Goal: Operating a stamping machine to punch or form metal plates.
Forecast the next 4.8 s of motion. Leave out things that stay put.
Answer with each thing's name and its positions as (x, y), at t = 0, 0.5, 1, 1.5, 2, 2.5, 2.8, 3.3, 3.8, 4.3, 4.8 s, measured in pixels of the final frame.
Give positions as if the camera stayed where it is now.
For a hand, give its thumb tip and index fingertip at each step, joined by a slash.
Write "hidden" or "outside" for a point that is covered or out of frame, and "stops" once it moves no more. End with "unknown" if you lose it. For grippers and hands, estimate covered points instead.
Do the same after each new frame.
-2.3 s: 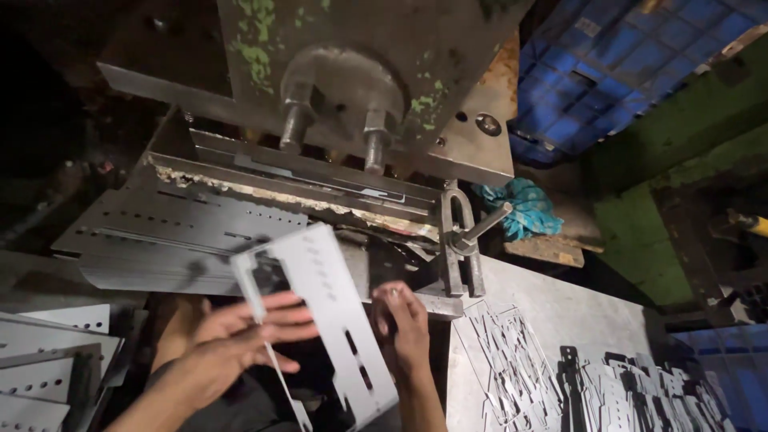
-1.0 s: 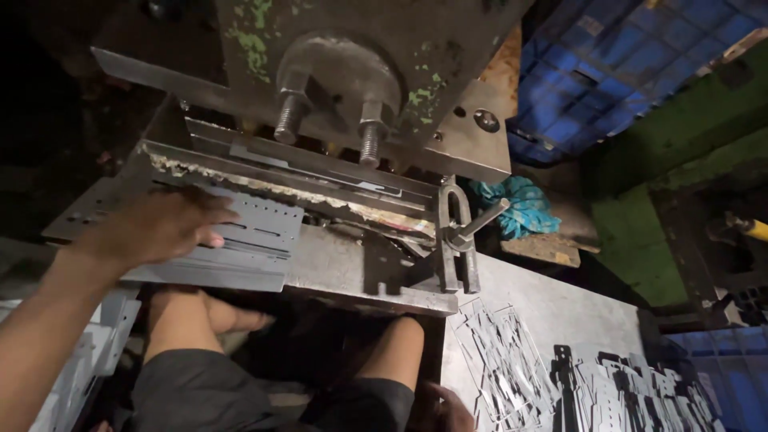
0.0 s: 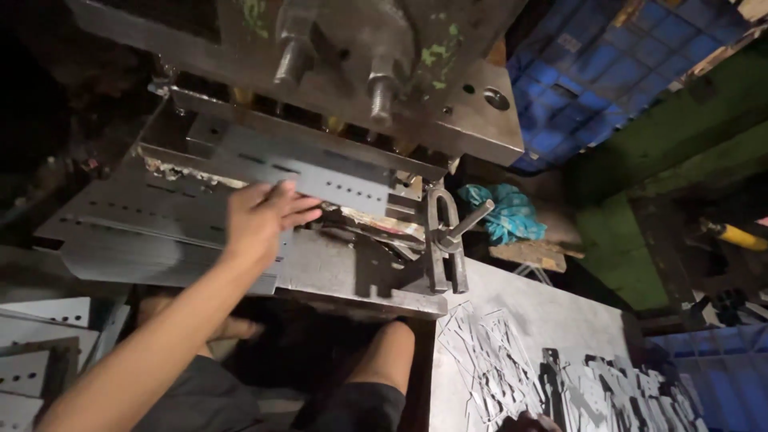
perforated metal plate: (302, 168) (314, 174) (314, 174) (314, 174) (319, 304) (344, 369) (350, 371) (232, 258) (308, 170) stops
perforated metal plate: hidden (203, 232) (206, 223) (197, 223) (240, 203) (320, 167) (320, 167) (312, 183) (328, 347) (332, 363) (217, 306)
left hand: (288, 182)/(295, 192) (242, 276)/(263, 245) (218, 240)/(226, 219) (181, 248)/(172, 215) (221, 259)/(220, 239) (361, 282)/(375, 293) (316, 345)/(348, 330) (172, 264)/(181, 228) (284, 173)/(297, 189) (307, 336)/(344, 314) (193, 321)/(211, 282)

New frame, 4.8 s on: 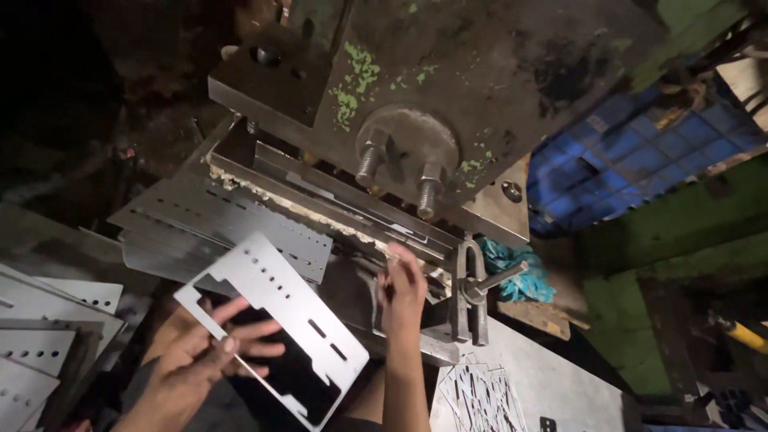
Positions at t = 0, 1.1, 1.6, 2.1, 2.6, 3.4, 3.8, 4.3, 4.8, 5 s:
perforated metal plate: (274, 330) (381, 216) (381, 216) (382, 301) (499, 426) hidden hidden hidden hidden hidden
perforated metal plate: hidden (261, 236) (191, 233) (310, 230) (356, 209) (369, 206) (339, 358) (376, 399) (302, 326) (281, 268)
perforated metal plate: hidden hidden hidden hidden (236, 250) (245, 276) (372, 206) (409, 211) (409, 211) (403, 230)
left hand: (233, 338)/(251, 301) (270, 262)/(285, 232) (184, 300)/(181, 277) (280, 265)/(294, 246) (311, 277)/(319, 253) (204, 291)/(208, 279) (349, 209)/(356, 216) (374, 341)/(398, 349) (263, 313)/(287, 289) (257, 270)/(273, 241)
right hand: (397, 260)/(389, 251) outside (390, 340)/(376, 333) (436, 329)/(426, 337) outside (418, 241)/(400, 241) (424, 376)/(404, 396) (445, 365)/(429, 366) (416, 245)/(398, 244) (426, 252)/(406, 265)

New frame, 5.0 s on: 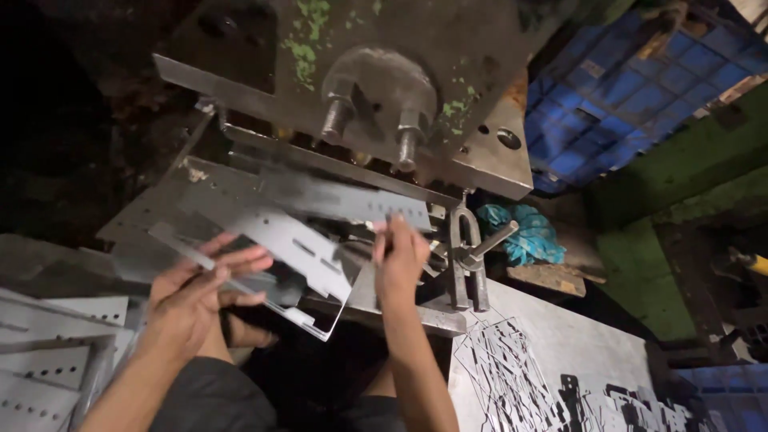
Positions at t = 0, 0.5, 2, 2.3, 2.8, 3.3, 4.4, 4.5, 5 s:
perforated metal plate: (252, 258) (336, 179) (336, 179) hidden hidden hidden hidden hidden hidden
perforated metal plate: (346, 202) (351, 354) (330, 194) (330, 194) (339, 238) (500, 372) hidden hidden hidden
perforated metal plate: hidden hidden (221, 235) (213, 226) (211, 224) (218, 232) (315, 201) (308, 205) (332, 183)
left hand: (227, 263)/(242, 232) (333, 208)/(344, 226) (245, 255)/(262, 224) (229, 246)/(228, 229) (232, 241)/(242, 215) (242, 259)/(258, 231) (303, 223)/(309, 231) (305, 228)/(315, 230) (332, 202)/(333, 218)
right hand: (398, 222)/(380, 238) (424, 366)/(404, 377) outside/(460, 428) (405, 356)/(389, 353) (399, 282)/(395, 277) (474, 407)/(444, 405) (396, 358)/(382, 359) (404, 361)/(387, 364) (416, 370)/(396, 373)

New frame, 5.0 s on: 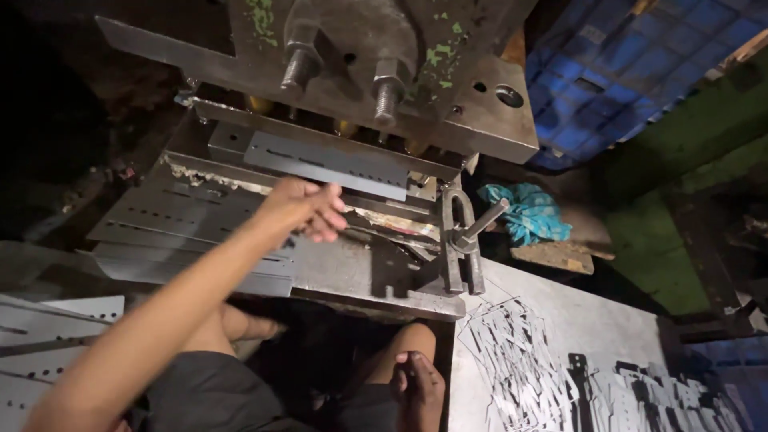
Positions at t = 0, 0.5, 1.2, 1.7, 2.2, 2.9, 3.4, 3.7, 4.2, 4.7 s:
perforated metal plate: (326, 166) (326, 166) (356, 248) (353, 365) (339, 317) (332, 178) (332, 178) (332, 178) (345, 305) (518, 369)
perforated metal plate: (198, 222) (210, 212) (240, 209) (336, 169) (336, 169) (343, 309) (363, 344) (323, 317) (329, 167) (338, 177)
left hand: (331, 191)/(333, 206) (242, 226)/(250, 200) (215, 256)/(218, 255) (344, 212)/(351, 235) (300, 304)/(322, 275) (311, 180)/(322, 186) (350, 301)/(377, 297) (285, 298)/(306, 268) (300, 186)/(309, 181) (259, 258)/(272, 228)
right hand: (419, 356)/(400, 359) (409, 349)/(390, 354) (415, 279)/(404, 302) (428, 377)/(409, 355) (404, 271)/(385, 275) (402, 322)/(390, 340) (426, 326)/(414, 324) (366, 255)/(356, 256) (410, 343)/(424, 333) unknown

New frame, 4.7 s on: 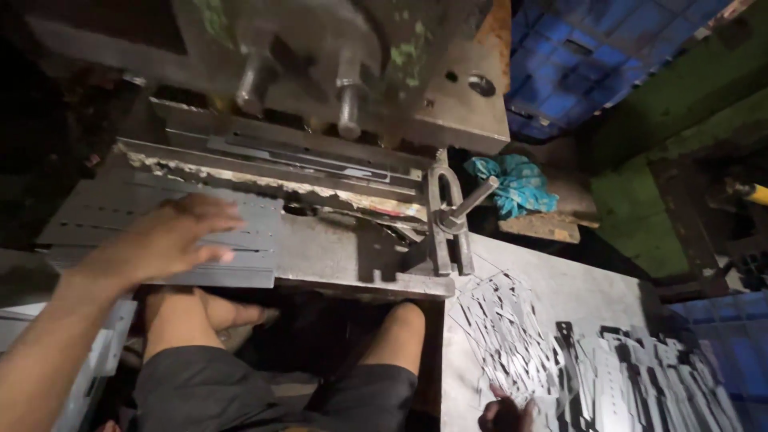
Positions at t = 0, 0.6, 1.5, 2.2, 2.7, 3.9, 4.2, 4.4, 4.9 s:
perforated metal plate: (174, 222) (148, 215) (326, 300) (248, 167) (293, 154) (351, 282) (344, 337) (363, 333) (289, 329)
perforated metal plate: hidden hidden (338, 320) (457, 317) (399, 348) (268, 161) (293, 148) stops
left hand: (234, 250)/(245, 218) (185, 229)/(207, 194) (275, 315)/(269, 293) (236, 201)/(236, 194) (339, 228)/(352, 247) (266, 172)/(277, 182) (327, 193)/(339, 208) (339, 291)/(368, 300) (245, 324)/(286, 303)

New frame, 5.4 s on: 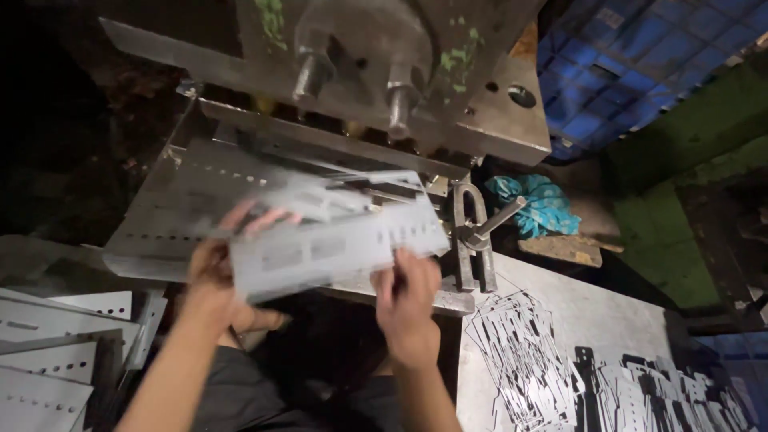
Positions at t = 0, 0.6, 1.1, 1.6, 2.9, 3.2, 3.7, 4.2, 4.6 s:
perforated metal plate: (258, 192) (333, 175) (334, 159) (334, 159) hidden hidden hidden hidden hidden
perforated metal plate: (338, 238) (364, 351) (348, 354) (364, 344) (330, 166) (330, 166) (346, 274) (528, 363) hidden
perforated metal plate: hidden hidden hidden (204, 215) (214, 224) (192, 199) (288, 169) (334, 162) (334, 162)
stack of metal blanks: (186, 234) (186, 234) (186, 234) (186, 234) (186, 234) (186, 234) (186, 234) (186, 234) (225, 221)
left hand: (250, 235)/(263, 206) (303, 210)/(324, 210) (337, 174)/(347, 191) (331, 321)/(365, 300) (234, 241)/(272, 200) (180, 221)/(196, 195) (255, 192)/(291, 196) (294, 218)/(297, 211) (265, 216)/(260, 207)
right hand: (398, 244)/(393, 253) (427, 363)/(412, 378) (421, 363)/(408, 378) (413, 297)/(395, 295) (461, 370)/(444, 360) (379, 263)/(367, 255) (425, 304)/(414, 305) outside/(568, 427) (521, 383)/(487, 368)

